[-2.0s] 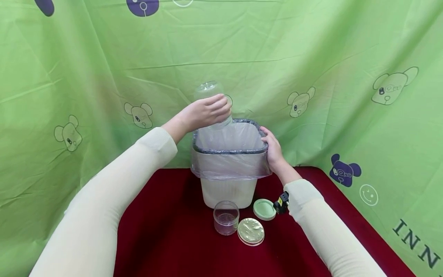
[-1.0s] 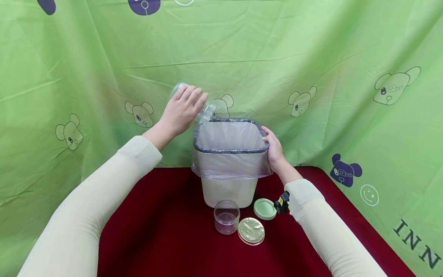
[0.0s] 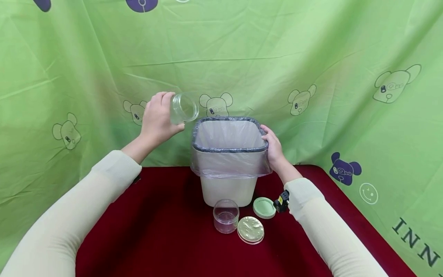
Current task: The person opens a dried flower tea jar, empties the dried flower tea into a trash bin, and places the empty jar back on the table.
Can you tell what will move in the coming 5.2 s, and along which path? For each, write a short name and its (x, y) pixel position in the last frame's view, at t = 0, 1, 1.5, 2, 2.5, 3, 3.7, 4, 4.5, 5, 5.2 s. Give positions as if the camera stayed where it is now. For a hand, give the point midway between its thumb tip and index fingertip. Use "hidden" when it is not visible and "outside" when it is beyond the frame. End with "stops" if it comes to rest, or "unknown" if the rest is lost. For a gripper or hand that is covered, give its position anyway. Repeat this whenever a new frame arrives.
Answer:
tall clear glass jar: (175, 109) (168, 136) (168, 148) (174, 163) (185, 178) (191, 194) (197, 207) (198, 209) (200, 211) stops
left hand: (182, 109) (172, 133) (173, 146) (181, 161) (192, 177) (199, 192) (203, 205) (205, 206) (207, 209) stops

